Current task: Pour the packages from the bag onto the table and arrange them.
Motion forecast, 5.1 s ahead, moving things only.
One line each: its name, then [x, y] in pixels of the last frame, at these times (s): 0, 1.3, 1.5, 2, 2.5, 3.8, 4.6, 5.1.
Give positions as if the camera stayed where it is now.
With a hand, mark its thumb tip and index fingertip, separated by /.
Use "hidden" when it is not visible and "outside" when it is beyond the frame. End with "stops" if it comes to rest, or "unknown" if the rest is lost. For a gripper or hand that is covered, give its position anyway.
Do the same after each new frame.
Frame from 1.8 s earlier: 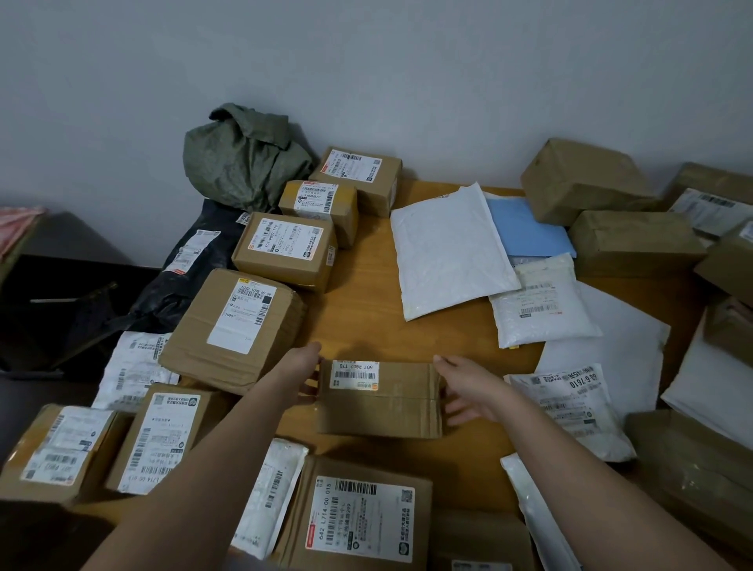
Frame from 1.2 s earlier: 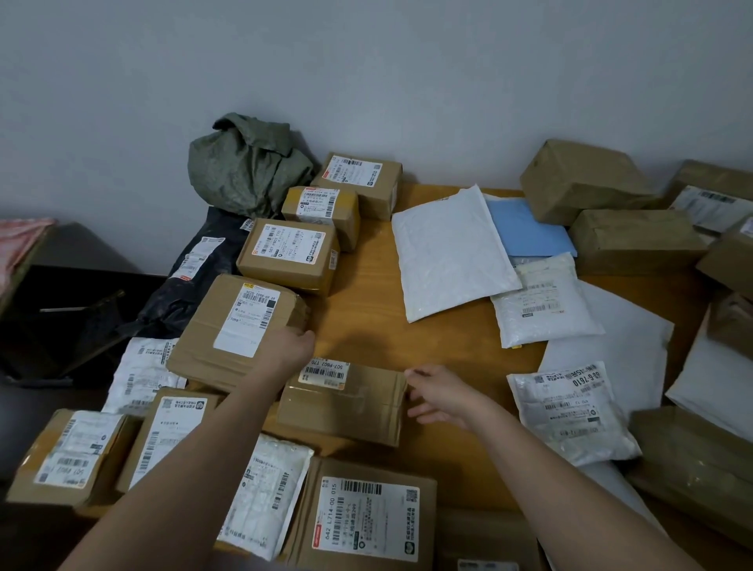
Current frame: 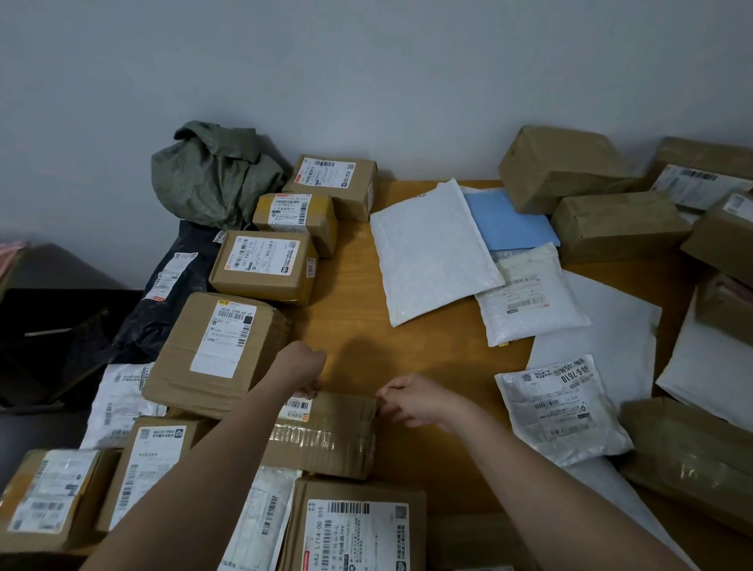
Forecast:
large white padded mailer: [433, 251] [409, 262] [378, 302] [382, 316] [363, 317] [360, 326] stops
small shiny white plastic parcel: [561, 410] [561, 410] [561, 410] [561, 410] [561, 410] [576, 407] [433, 425] [437, 452]
long white plastic mailer: [624, 506] [624, 506] [624, 506] [624, 506] [624, 506] [624, 506] [624, 506] [631, 548]
left hand: [316, 358]/[315, 369] [314, 299]/[341, 310] [289, 306]/[321, 317] [323, 318]/[334, 336] [315, 318]/[328, 329] [371, 325]/[383, 336] [438, 361]/[446, 370] [453, 382]/[450, 397]
right hand: [382, 391]/[375, 393] [426, 281]/[399, 272] [428, 309]/[407, 314] [444, 360]/[445, 335] [430, 364]/[418, 343] [509, 381]/[499, 358] [545, 396]/[532, 391] [541, 429]/[544, 406]

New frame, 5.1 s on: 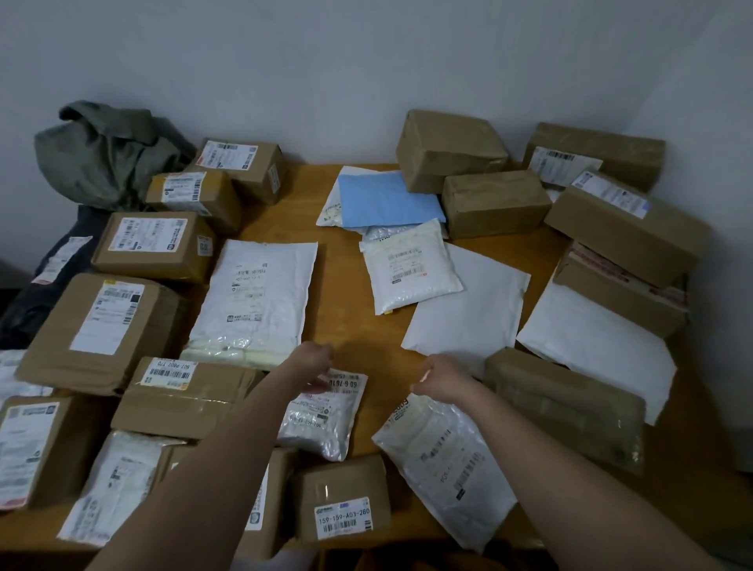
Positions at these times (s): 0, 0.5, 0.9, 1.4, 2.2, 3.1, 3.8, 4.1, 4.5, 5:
long white plastic mailer: [447, 469] [441, 449] [437, 447] [433, 466] [440, 477] [434, 434] stops
small white padded pouch: [411, 266] [411, 266] [411, 266] [411, 266] [411, 266] [409, 265] [359, 314] [355, 310] [345, 318] [343, 311]
left hand: [331, 345]/[332, 361] [333, 341]/[335, 350] [339, 335]/[337, 340] [345, 339]/[343, 351] [339, 357]/[330, 363] [340, 283]/[344, 289] [356, 267]/[353, 279] [353, 259]/[358, 270] [353, 268]/[359, 275] [376, 279]/[379, 289]
right hand: [409, 383]/[420, 364] [438, 385]/[442, 369] [446, 378]/[456, 349] [427, 393]/[408, 372] [449, 388]/[449, 400] [437, 274]/[453, 249] [401, 307]/[393, 295] [390, 319]/[382, 310] [439, 294]/[442, 278] [466, 314]/[479, 298]

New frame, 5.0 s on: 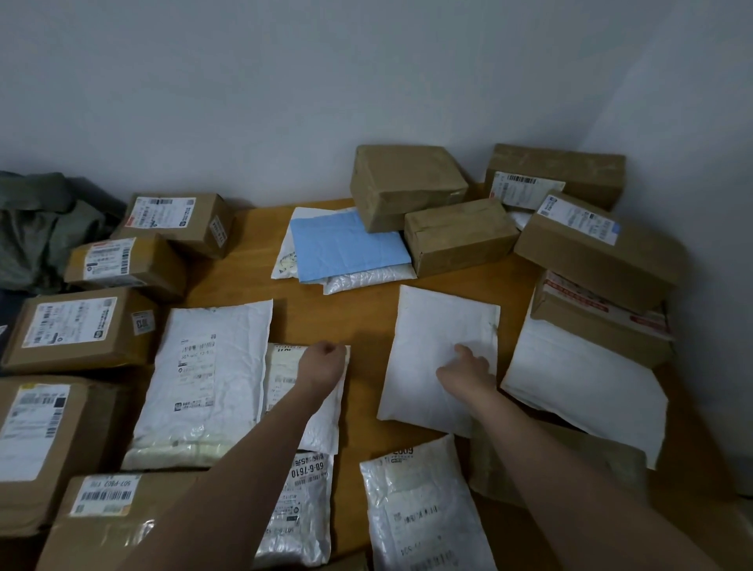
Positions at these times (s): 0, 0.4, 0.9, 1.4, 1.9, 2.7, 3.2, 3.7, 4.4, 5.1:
small white padded pouch: [304, 397] [304, 397] [306, 381] [310, 395] [298, 395] stops
white envelope with blue-marked label: [440, 359] [432, 361] [431, 361] [431, 362] [425, 366] [418, 334] [374, 365] [389, 367] stops
long taped cardboard box: [562, 471] [562, 471] [562, 471] [562, 471] [562, 471] [562, 471] [562, 471] [562, 471] [562, 471] [548, 485]
left hand: [340, 344]/[345, 354] [338, 374]/[323, 355] [343, 364]/[322, 340] [342, 375]/[325, 365] [371, 362]/[367, 368] [352, 316]/[401, 343] [330, 340]/[333, 350] [346, 353]/[340, 368] [366, 384]/[356, 391] [480, 425]/[473, 440]
right hand: [444, 368]/[456, 345] [434, 373]/[444, 346] [436, 373]/[443, 345] [429, 370]/[441, 346] [456, 365]/[466, 351] [463, 316]/[429, 335] [470, 345]/[472, 351] [437, 356]/[443, 354] [443, 375]/[446, 385] [600, 437]/[616, 431]

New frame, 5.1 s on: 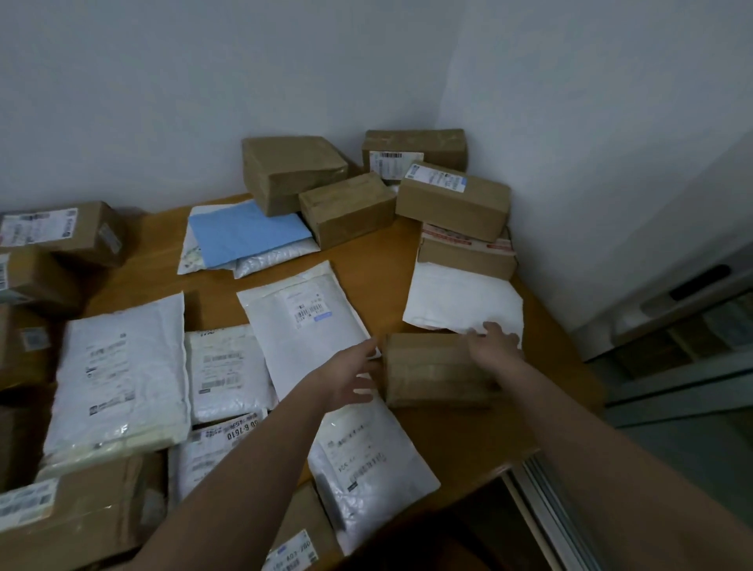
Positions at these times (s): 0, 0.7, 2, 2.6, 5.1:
long taped cardboard box: [440, 369] [468, 374] [497, 429] stops
wide white bubble mailer with yellowish tape: [464, 301] [464, 301] [464, 301] [468, 304] [448, 337]
left hand: [381, 337]/[382, 356] [400, 359]/[395, 388] [432, 376]/[426, 415] [415, 344]/[406, 363] [394, 315]/[375, 318]
right hand: [473, 327]/[487, 325] [507, 322]/[500, 334] [502, 351]/[507, 368] [519, 332]/[517, 334] [543, 317]/[524, 329]

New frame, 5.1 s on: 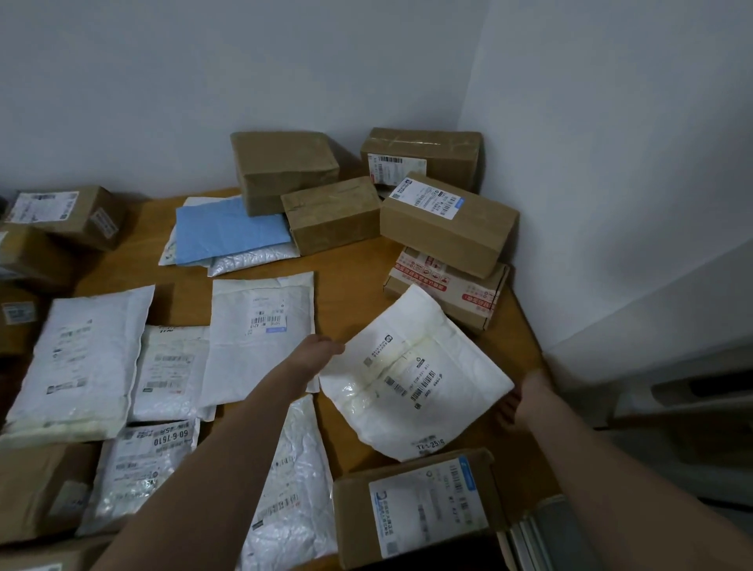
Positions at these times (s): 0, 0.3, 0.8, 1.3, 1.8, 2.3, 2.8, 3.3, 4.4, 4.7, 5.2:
wide white bubble mailer with yellowish tape: [414, 374] [412, 376] [415, 364] [417, 362] [403, 378] [397, 384] [392, 386] [395, 387] [396, 395] stops
left hand: [345, 345]/[332, 342] [359, 344]/[345, 354] [354, 357]/[342, 363] [331, 382]/[323, 386] [302, 433]/[301, 417] [301, 384]/[300, 381] [332, 376]/[335, 355] [345, 353]/[347, 347] [368, 260]/[378, 279] [369, 271]/[363, 285] [397, 253]/[414, 264]
right hand: [523, 375]/[499, 385] [502, 352]/[485, 368] [455, 391]/[468, 394] [480, 366]/[467, 346] [467, 378]/[462, 381] [465, 393]/[456, 391] [463, 401]/[456, 387] [489, 355]/[483, 357] [502, 299]/[488, 307] [498, 316]/[494, 324] [498, 293]/[493, 294]

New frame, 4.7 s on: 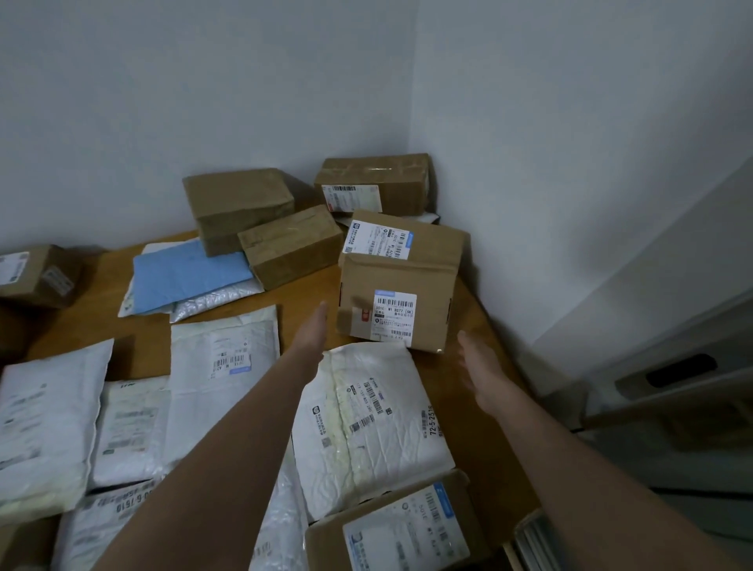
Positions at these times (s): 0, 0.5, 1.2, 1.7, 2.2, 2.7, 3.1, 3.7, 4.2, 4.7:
flat cardboard box with red-printed tape: [395, 303] [406, 299] [450, 339] [475, 388] [478, 407] [485, 429] [494, 438] stops
cardboard box with blue-and-white label: [404, 241] [404, 241] [404, 241] [404, 241] [404, 241] [404, 241] [404, 241] [404, 241] [410, 246] [404, 265]
left hand: [326, 300]/[325, 315] [351, 280]/[369, 289] [392, 305]/[386, 318] [384, 313]/[390, 328] [398, 323]/[403, 340] [384, 326]/[392, 340] [364, 323]/[375, 337] [347, 335]/[361, 345] [330, 320]/[345, 328] [337, 313]/[351, 322]
right hand: [460, 330]/[459, 337] [456, 307]/[455, 308] [496, 329]/[502, 323] [471, 301]/[477, 299] [455, 322]/[450, 322] [447, 327]/[444, 328] [445, 331]/[445, 340] [458, 328]/[459, 334] [427, 272]/[439, 244] [433, 225]/[449, 225]

